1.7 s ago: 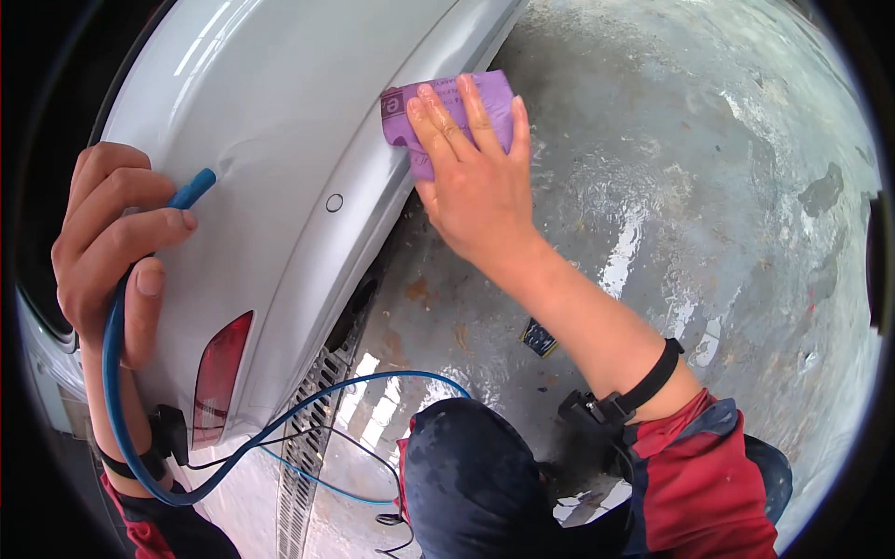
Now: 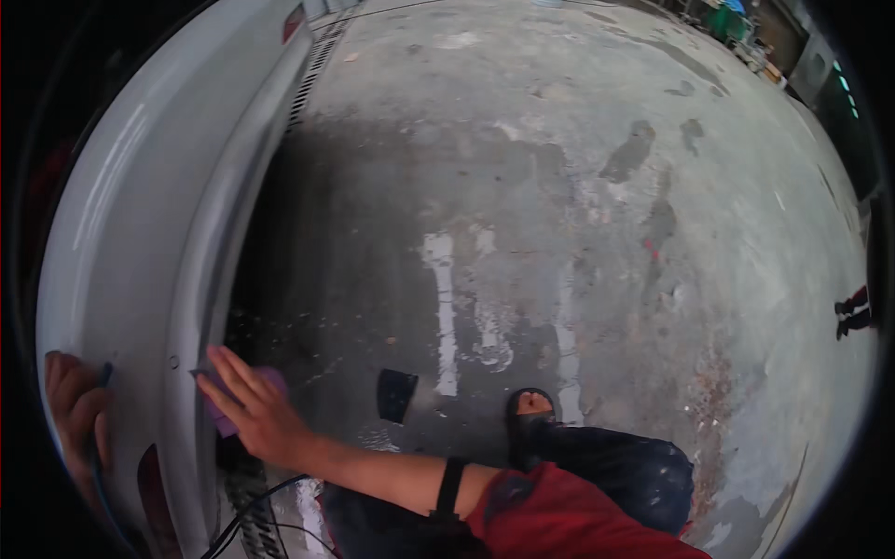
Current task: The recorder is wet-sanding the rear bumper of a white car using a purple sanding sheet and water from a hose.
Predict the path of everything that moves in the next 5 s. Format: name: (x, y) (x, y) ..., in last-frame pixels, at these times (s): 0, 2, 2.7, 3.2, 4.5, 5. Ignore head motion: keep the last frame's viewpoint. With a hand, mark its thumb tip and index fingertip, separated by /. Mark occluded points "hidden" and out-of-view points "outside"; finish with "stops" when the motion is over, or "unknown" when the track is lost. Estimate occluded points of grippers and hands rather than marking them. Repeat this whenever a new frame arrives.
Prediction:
purple sanding sheet: (249, 397) (238, 398) (218, 393) (223, 300) (184, 401) (199, 288)
blue water hose: (98, 478) (96, 450) (99, 490) hidden hidden (78, 439)
left hand: (113, 414)/(105, 397) (110, 422)/(105, 404) (106, 409)/(100, 389) (100, 399)/(98, 382) (97, 360)/(98, 355) (98, 329)/(100, 320)
right hand: (240, 409)/(207, 371) (208, 410)/(194, 358) (218, 411)/(189, 370) (232, 335)/(204, 294) (173, 403)/(196, 351) (181, 323)/(219, 277)

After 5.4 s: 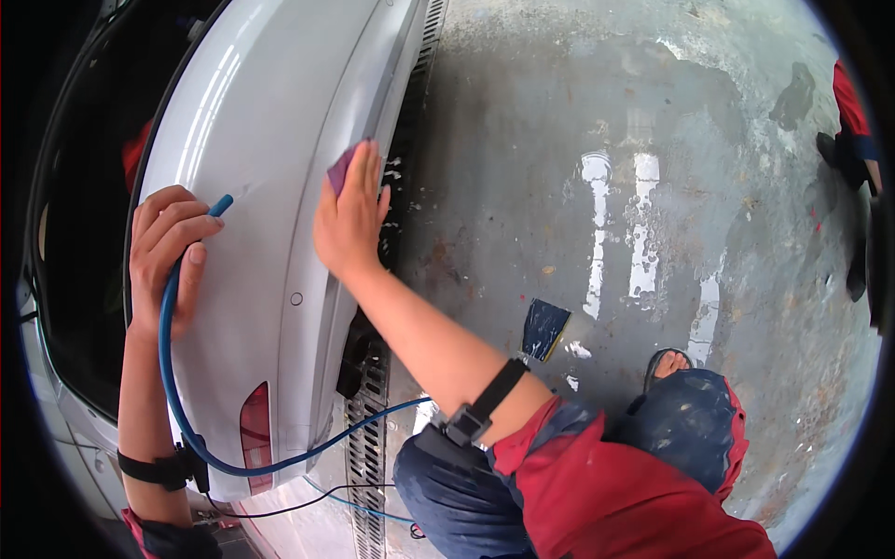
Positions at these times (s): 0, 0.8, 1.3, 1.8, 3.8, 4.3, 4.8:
purple sanding sheet: (344, 170) (347, 115) (344, 101) (345, 175) (365, 258) (373, 208) (371, 201)
blue water hose: (165, 356) (150, 359) (150, 361) (164, 364) (173, 366) (420, 396) (429, 402)
left hand: (205, 243)/(210, 232) (181, 276)/(182, 260) (178, 281)/(179, 265) (192, 266)/(195, 250) (207, 248)/(205, 238) (309, 267)/(305, 251) (369, 222)/(361, 210)
right hand: (328, 194)/(369, 154) (328, 142)/(375, 105) (318, 123)/(370, 92) (322, 188)/(362, 152) (354, 240)/(360, 231) (361, 230)/(370, 224) (369, 220)/(378, 212)

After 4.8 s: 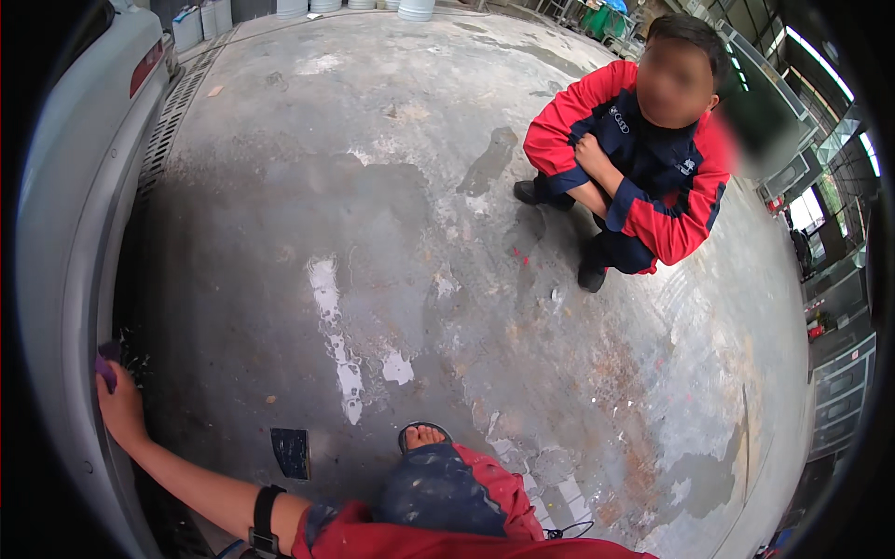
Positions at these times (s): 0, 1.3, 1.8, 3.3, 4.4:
purple sanding sheet: (106, 368) (116, 435) (105, 379) (124, 203) (128, 195)
right hand: (110, 388)/(114, 378) (103, 422)/(105, 415) (92, 355)/(94, 353) (108, 226)/(111, 228) (114, 209)/(112, 216)

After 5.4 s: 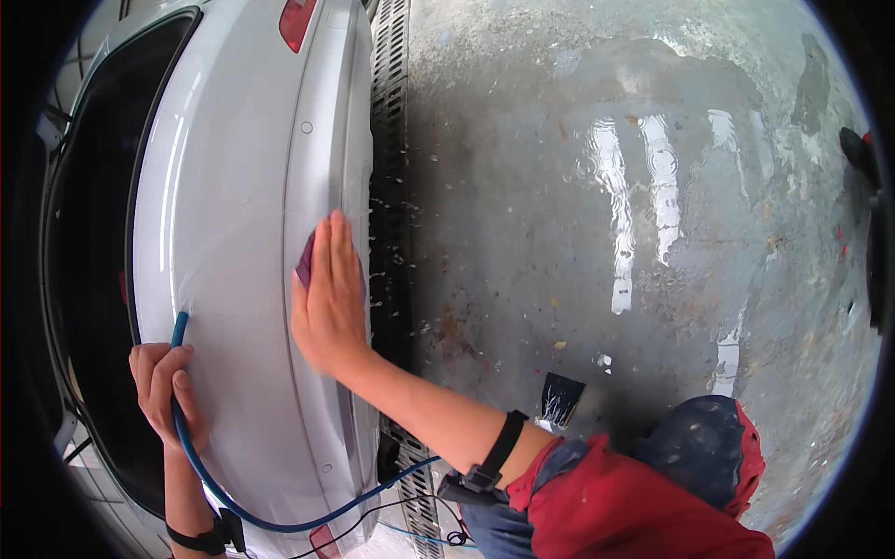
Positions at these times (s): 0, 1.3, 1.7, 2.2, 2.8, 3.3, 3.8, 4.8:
purple sanding sheet: (313, 260) (331, 242) (333, 272) (356, 332) (352, 283) (342, 355) (336, 367) (315, 214)
blue water hose: (190, 454) (199, 456) (205, 461) (242, 488) (240, 500) (219, 495) (239, 512) (241, 522)
left hand: (181, 366)/(182, 352) (186, 360)/(187, 351) (181, 354)/(187, 344) (198, 384)/(203, 370) (191, 411)/(198, 391) (188, 419)/(194, 405) (223, 462)/(216, 439) (218, 472)/(208, 444)
right hand: (301, 248)/(331, 199) (312, 246)/(341, 198) (311, 275)/(341, 220) (335, 334)/(358, 286) (334, 321)/(352, 273) (326, 360)/(347, 308) (317, 357)/(341, 305) (299, 249)/(335, 197)

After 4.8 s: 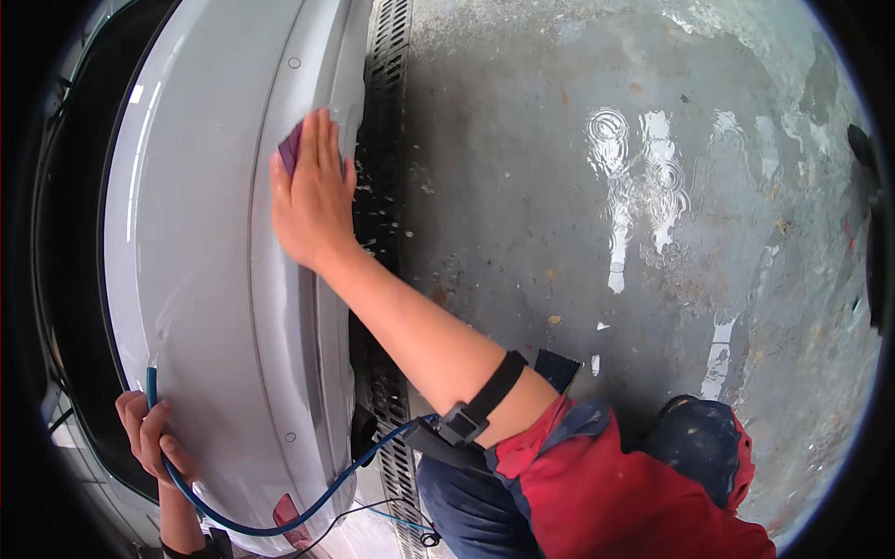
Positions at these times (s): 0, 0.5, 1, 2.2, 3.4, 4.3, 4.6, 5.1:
purple sanding sheet: (295, 148) (302, 184) (310, 129) (287, 170) (305, 218) (299, 160) (312, 401) (310, 421)
right hand: (274, 185)/(318, 133) (283, 171)/(333, 131) (287, 153)/(336, 114) (265, 176)/(321, 126) (286, 211)/(324, 165) (275, 206)/(322, 154) (290, 398)/(312, 342) (288, 410)/(309, 357)

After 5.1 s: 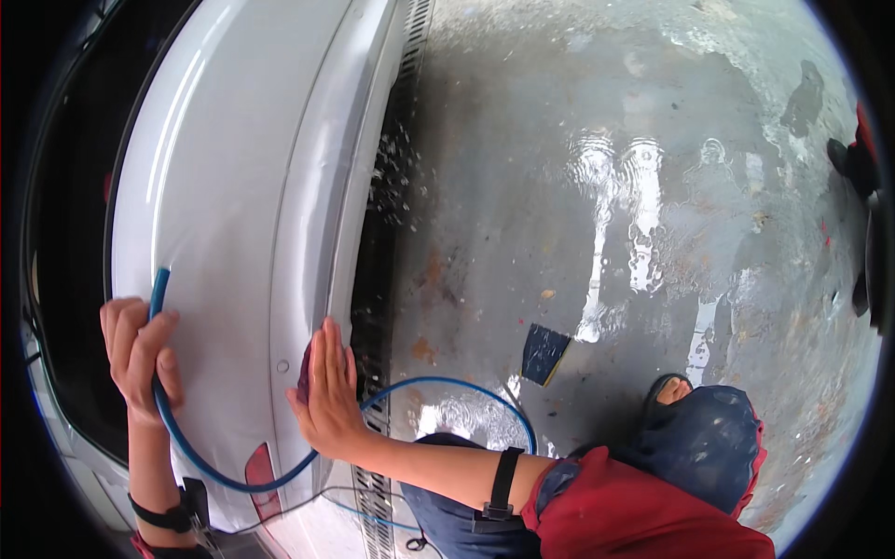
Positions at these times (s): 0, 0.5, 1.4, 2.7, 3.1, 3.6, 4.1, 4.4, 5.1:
purple sanding sheet: (308, 370) (313, 248) (358, 58) (372, 100) (366, 88) (369, 135) (370, 96) (343, 263) (343, 271)
blue water hose: (173, 428) (170, 431) (152, 432) (143, 420) (121, 330) (119, 325) (144, 437) (165, 443) (175, 443)
left hand: (169, 345)/(164, 318) (167, 348)/(159, 321) (144, 380)/(141, 343) (142, 378)/(139, 352) (139, 374)/(135, 337) (129, 368)/(133, 336) (122, 384)/(118, 342) (138, 385)/(136, 349) (143, 378)/(139, 341)
right hand: (284, 358)/(317, 298) (296, 230)/(348, 184) (336, 71)/(377, 59) (365, 88)/(376, 95) (367, 75)/(379, 81) (367, 125)/(339, 147) (362, 96)/(375, 101) (330, 269)/(356, 251) (335, 287)/(352, 267)

